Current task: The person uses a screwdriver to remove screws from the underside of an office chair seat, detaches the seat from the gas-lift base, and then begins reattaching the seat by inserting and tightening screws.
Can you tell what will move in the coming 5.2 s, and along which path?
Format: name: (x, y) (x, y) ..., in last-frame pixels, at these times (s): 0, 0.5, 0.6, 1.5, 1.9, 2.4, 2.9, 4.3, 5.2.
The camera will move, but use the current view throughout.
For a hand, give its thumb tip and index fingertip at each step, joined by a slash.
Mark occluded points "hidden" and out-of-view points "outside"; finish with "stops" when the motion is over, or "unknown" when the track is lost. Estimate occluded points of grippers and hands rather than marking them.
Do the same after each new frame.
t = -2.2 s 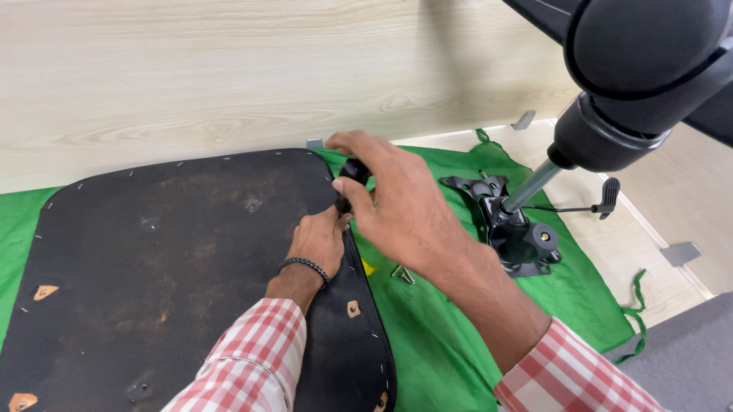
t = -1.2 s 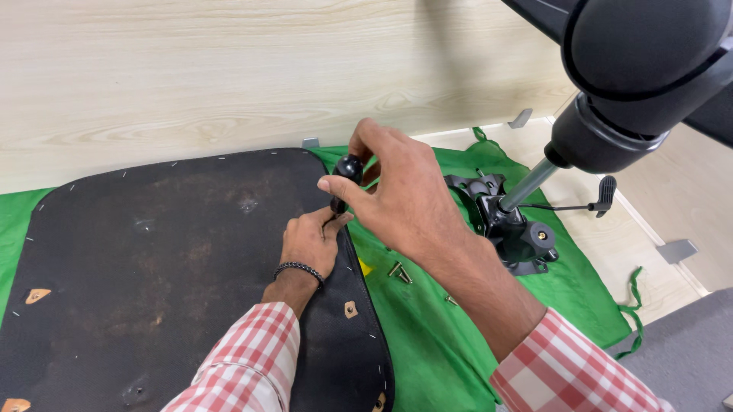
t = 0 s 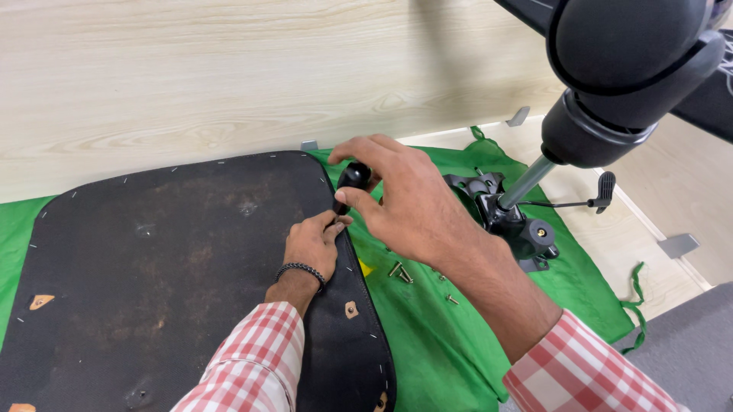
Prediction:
right hand: (339, 197)/(337, 163) (338, 199)/(342, 176) (345, 202)/(340, 171) (344, 196)/(354, 177) (345, 196)/(336, 164) (348, 193)/(336, 156) (342, 189)/(336, 156) (341, 182)/(365, 158) (346, 191)/(357, 167)

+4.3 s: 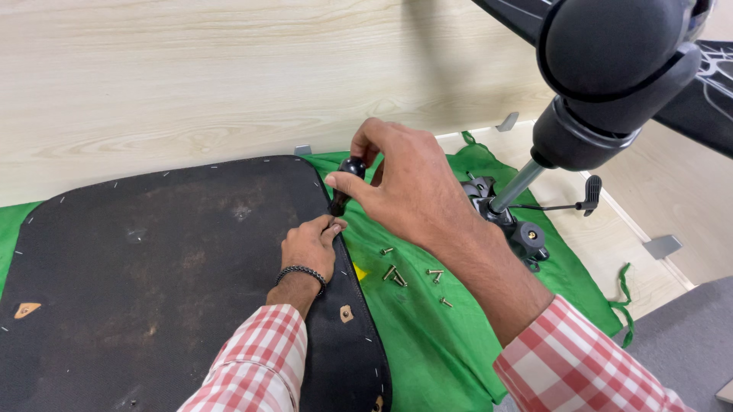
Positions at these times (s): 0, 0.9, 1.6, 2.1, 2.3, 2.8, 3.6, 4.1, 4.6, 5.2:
left hand: (338, 224)/(344, 226) (339, 226)/(341, 228) (339, 224)/(342, 227) (353, 217)/(343, 218) (349, 217)/(343, 214) (339, 218)/(338, 206) (340, 216)/(333, 191) (341, 214)/(338, 196) (341, 217)/(337, 193) (346, 219)/(339, 190)
right hand: (337, 185)/(360, 161) (341, 193)/(352, 170) (340, 190)/(354, 163) (329, 192)/(358, 178) (338, 200)/(333, 177) (335, 200)/(351, 176) (342, 196)/(341, 157) (336, 199)/(335, 162) (339, 197)/(335, 166) (335, 196)/(342, 173)

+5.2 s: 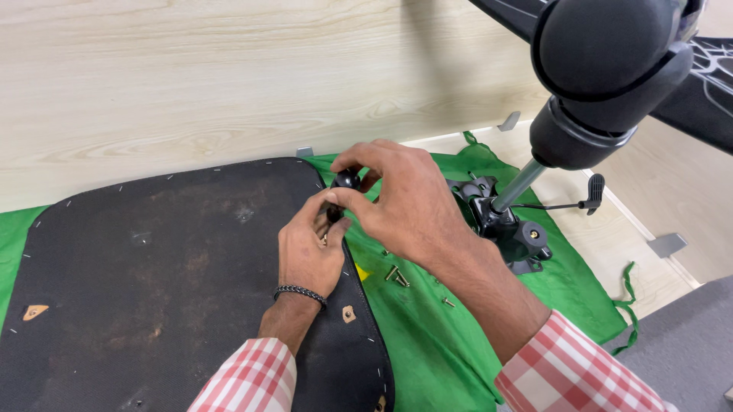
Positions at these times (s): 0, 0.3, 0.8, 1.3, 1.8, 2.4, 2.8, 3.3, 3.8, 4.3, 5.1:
right hand: (335, 197)/(341, 174) (338, 196)/(334, 164) (337, 200)/(331, 159) (338, 193)/(331, 158) (346, 196)/(338, 176) (335, 196)/(330, 164) (344, 199)/(339, 167) (342, 200)/(339, 163) (344, 200)/(338, 165) (343, 199)/(336, 169) (339, 203)/(354, 171)

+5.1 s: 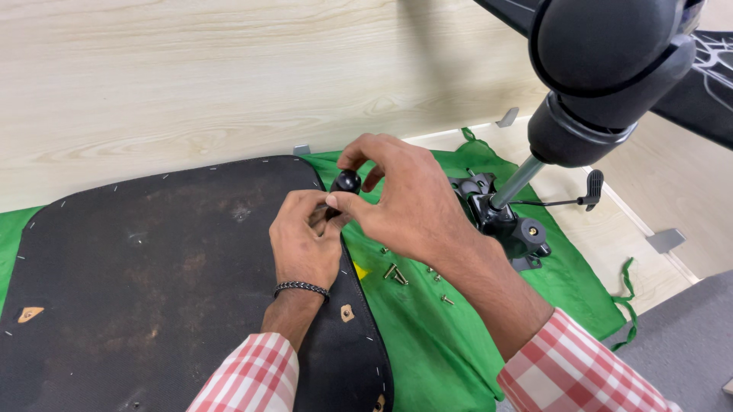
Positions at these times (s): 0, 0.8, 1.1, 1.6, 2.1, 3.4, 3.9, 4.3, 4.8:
left hand: (343, 214)/(334, 200) (352, 218)/(333, 199) (343, 212)/(337, 190) (339, 214)/(329, 185) (342, 218)/(331, 187) (340, 215)/(337, 192) (341, 216)/(336, 192) (343, 219)/(336, 205) (345, 217)/(335, 200)

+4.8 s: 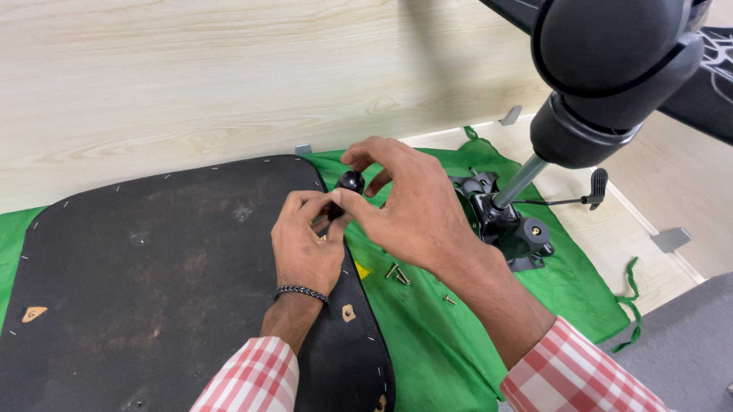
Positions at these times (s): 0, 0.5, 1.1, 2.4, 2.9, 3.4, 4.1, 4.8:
left hand: (347, 216)/(337, 199) (345, 215)/(340, 194) (344, 216)/(335, 188) (344, 218)/(341, 196) (335, 261)/(316, 225) (327, 259)/(319, 222) (332, 227)/(328, 224) (333, 227)/(327, 228)
right hand: (337, 198)/(352, 165) (341, 198)/(339, 162) (341, 200)/(350, 168) (343, 195)/(347, 165) (339, 191)/(363, 176) (343, 188)/(377, 189) (345, 194)/(337, 155) (324, 194)/(356, 177)

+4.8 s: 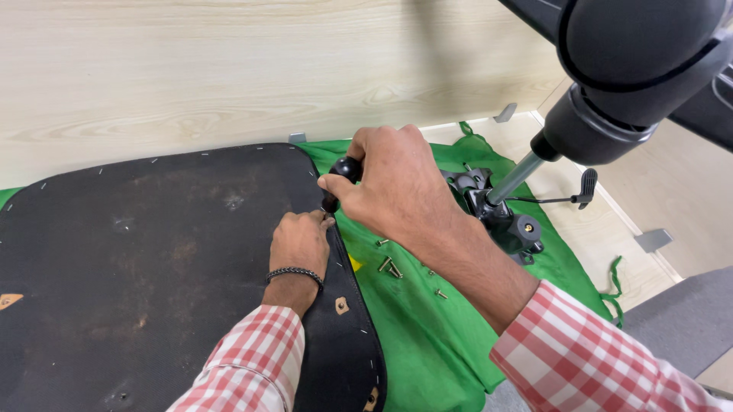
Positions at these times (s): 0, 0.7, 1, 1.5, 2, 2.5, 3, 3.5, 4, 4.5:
black-handled screwdriver: (334, 191) (339, 199) (340, 194) (338, 196) (337, 203) (354, 200) (348, 210) (351, 205) (336, 218) (343, 212)
left hand: (330, 220)/(322, 221) (332, 222)/(326, 218) (316, 242)/(325, 215) (335, 271)/(320, 217) (325, 257)/(313, 215) (325, 258)/(323, 226) (329, 266)/(326, 231) stops
right hand: (326, 185)/(358, 168) (333, 200)/(362, 183) (334, 188)/(365, 173) (337, 191)/(367, 178) (337, 194)/(374, 192) (355, 202)/(389, 193) (356, 216)/(378, 202) (362, 215)/(390, 196) (355, 216)/(375, 210) (349, 210)/(379, 202)

